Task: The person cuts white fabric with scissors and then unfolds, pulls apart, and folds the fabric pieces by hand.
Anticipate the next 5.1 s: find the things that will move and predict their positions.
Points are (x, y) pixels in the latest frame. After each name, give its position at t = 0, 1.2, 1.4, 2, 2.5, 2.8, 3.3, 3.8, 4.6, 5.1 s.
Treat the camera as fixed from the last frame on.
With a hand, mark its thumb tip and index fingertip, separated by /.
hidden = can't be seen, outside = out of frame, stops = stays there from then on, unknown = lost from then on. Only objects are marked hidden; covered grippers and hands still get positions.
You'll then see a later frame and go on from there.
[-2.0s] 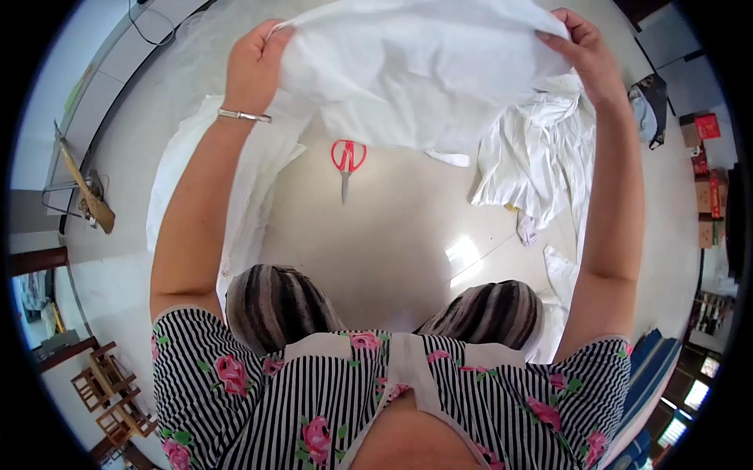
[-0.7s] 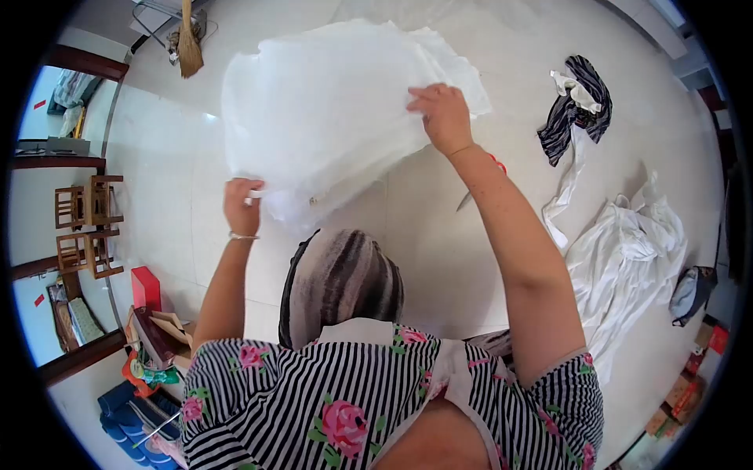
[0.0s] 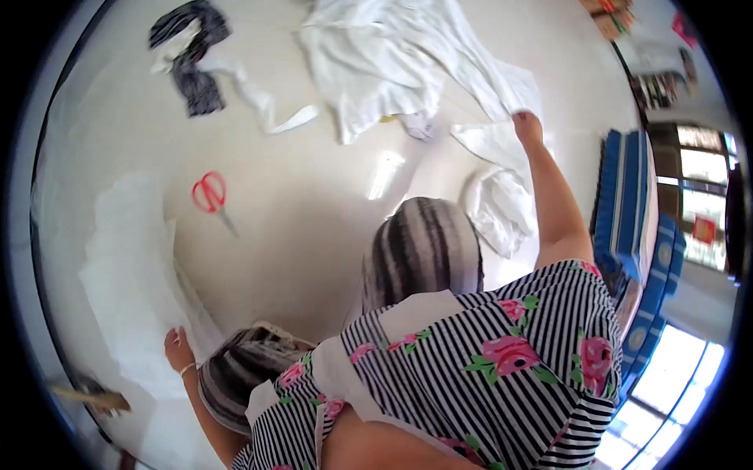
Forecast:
white fabric panel: (500, 206) (295, 221) (261, 215) (112, 260) (79, 269) (106, 267) (141, 274) (100, 257) (99, 368) (77, 367)
white fabric piece with stained corner: hidden (413, 214) (396, 216) (249, 252) stops
small white fabric piece: (494, 141) (430, 123) (433, 123) (498, 57) (268, 118) stops
left hand: (180, 329)/(173, 330) (203, 241)/(205, 231) (157, 255)/(168, 243) (88, 292)/(82, 277) (73, 339)/(64, 350) (97, 370)/(87, 363) (117, 320)/(74, 257) (42, 292)/(48, 287) (79, 384)/(78, 366) (100, 419)/(98, 408)
right hand: (511, 115)/(516, 115) (420, 148)/(437, 135) (451, 152)/(449, 152) (476, 55)/(474, 48) (162, 216)/(126, 178) (139, 228)/(148, 208) (98, 306)/(106, 283) (147, 160)/(163, 145) (129, 282)/(146, 284) (61, 237)/(65, 225)

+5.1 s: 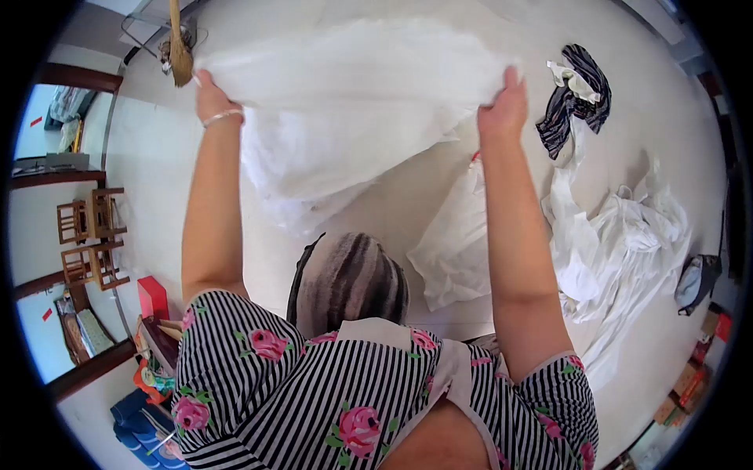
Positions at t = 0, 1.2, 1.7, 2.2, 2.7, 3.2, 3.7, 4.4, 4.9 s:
white fabric panel: (359, 70) (355, 128) (355, 132) (319, 118) (319, 118) (319, 118) (319, 118) (319, 118) hidden
white fabric piece with stained corner: (459, 247) (459, 247) (459, 247) (467, 202) (408, 187) (405, 181) (422, 148) (329, 71) (324, 117)
left hand: (202, 72)/(215, 66) (348, 46)/(344, 44) (339, 34)/(331, 16) (417, 179)/(417, 154) (397, 144)/(409, 131) (381, 143)/(384, 146) (378, 197)/(369, 183) (342, 152)/(369, 155) (229, 113)/(211, 107)
right hand: (510, 69)/(505, 64) (414, 138)/(414, 143) (425, 156)/(429, 154) (511, 182)/(515, 173) (397, 222)/(390, 216) (442, 154)/(438, 152) (475, 116)/(459, 120) outside (403, 101)/(421, 99)

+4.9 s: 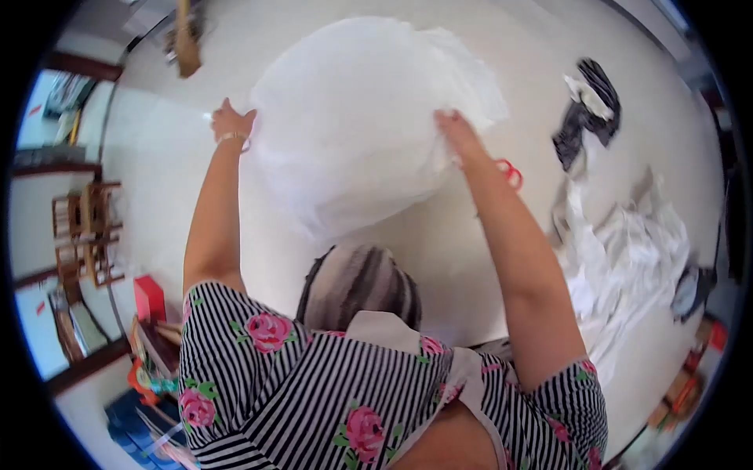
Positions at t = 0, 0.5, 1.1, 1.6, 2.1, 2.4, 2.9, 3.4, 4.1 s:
white fabric piece with stained corner: (353, 123) (335, 121) (335, 121) (335, 121) (335, 121) (335, 121) (335, 121) hidden hidden
small white fabric piece: (582, 253) (582, 253) (483, 227) (471, 175) (500, 160) (483, 203) (327, 120) (360, 103) (326, 75)
left hand: (247, 112)/(226, 104) (358, 152)/(342, 124) (524, 223)/(524, 205) (490, 152)/(500, 146) (464, 133)/(449, 144) (453, 139)/(447, 135) (229, 178)/(218, 163) (331, 120)/(316, 101) (245, 116)/(241, 111)
right hand: (434, 113)/(449, 111) (535, 219)/(564, 209) (501, 303)/(511, 278) (510, 240)/(521, 212) (498, 217)/(489, 197) (522, 214)/(513, 194) (484, 118)/(452, 94) (431, 166)/(422, 149) (397, 30)/(411, 23)

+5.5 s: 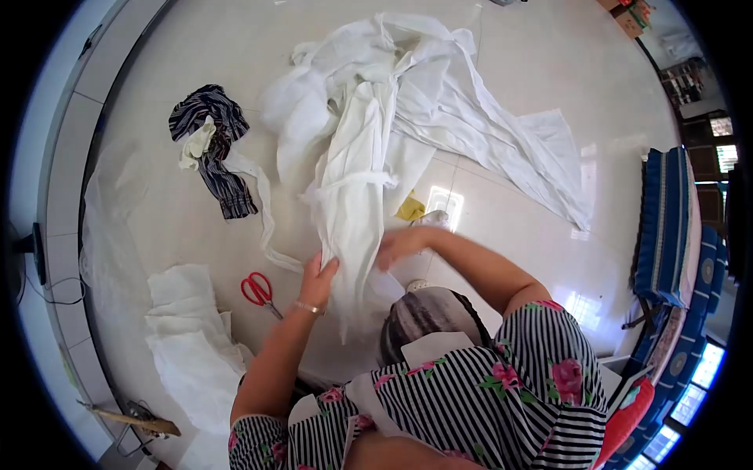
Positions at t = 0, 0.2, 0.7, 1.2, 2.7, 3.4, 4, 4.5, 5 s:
large white fabric sheet: (359, 188) (345, 199) (287, 201) (294, 198) (182, 232) (232, 118) (351, 95) (350, 100) (318, 134)
left hand: (336, 260)/(339, 251) (334, 306)/(341, 300) (294, 292)/(295, 285) (274, 268)/(276, 260) (109, 261)/(112, 240) (100, 153)/(101, 149) (183, 138)/(182, 98) (214, 97)/(224, 94) (165, 91)/(200, 95)
right hand: (379, 256)/(372, 259) (385, 138)/(375, 150) (318, 80)/(339, 78) (344, 264)/(354, 258) (244, 192)/(244, 163) outside outside (478, 4)/outside (502, 2)/outside

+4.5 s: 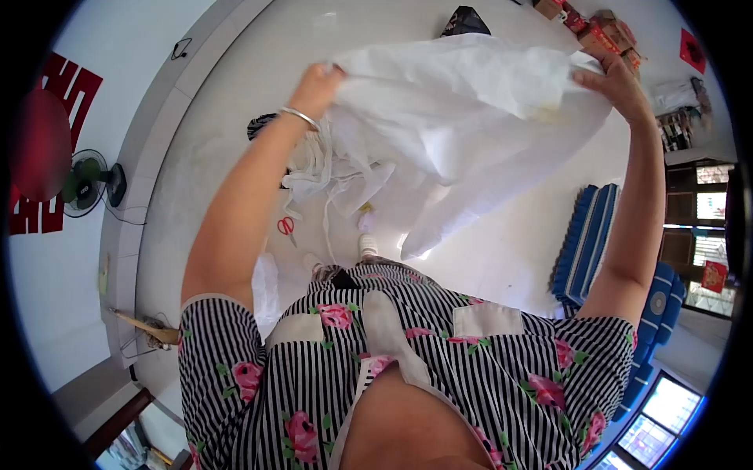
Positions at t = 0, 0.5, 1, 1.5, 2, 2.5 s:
large white fabric sheet: (471, 112) (432, 132) (408, 142) (333, 186) (392, 207) (329, 229)
left hand: (353, 72)/(356, 73) (334, 45)/(357, 65) (311, 106)/(350, 101) (178, 216)/(198, 201) (348, 239)/(350, 210) (276, 169)/(301, 169)
right hand: (577, 73)/(571, 59) (573, 63)/(575, 58) (404, 173)/(382, 192) (422, 194)/(409, 186) (370, 249)/(355, 226) (356, 224)/(355, 225)

